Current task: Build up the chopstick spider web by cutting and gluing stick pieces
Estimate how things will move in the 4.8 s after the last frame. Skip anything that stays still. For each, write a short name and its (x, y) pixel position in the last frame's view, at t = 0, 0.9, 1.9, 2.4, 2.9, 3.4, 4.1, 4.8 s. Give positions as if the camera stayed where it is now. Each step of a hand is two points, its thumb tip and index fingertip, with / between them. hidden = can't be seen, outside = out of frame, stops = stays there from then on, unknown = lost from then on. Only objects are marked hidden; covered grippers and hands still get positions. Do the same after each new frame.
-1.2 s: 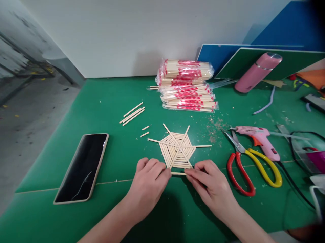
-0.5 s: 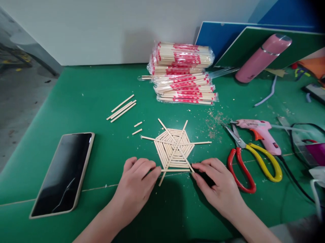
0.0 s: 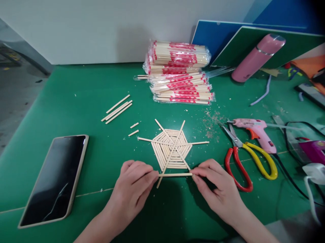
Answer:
cut wooden chopstick piece: (175, 175) (182, 185) (175, 173) (175, 171) stops
left hand: (152, 178)/(160, 178) (155, 187)/(166, 186) (153, 176)/(160, 177) (155, 177)/(161, 176) (158, 178)/(162, 176) (158, 177)/(162, 176) (160, 173)/(163, 174) (160, 172)/(165, 175)
right hand: (197, 179)/(190, 174) (205, 177)/(203, 186) (195, 177)/(191, 166) (193, 176)/(190, 170) (193, 175)/(189, 169) stops

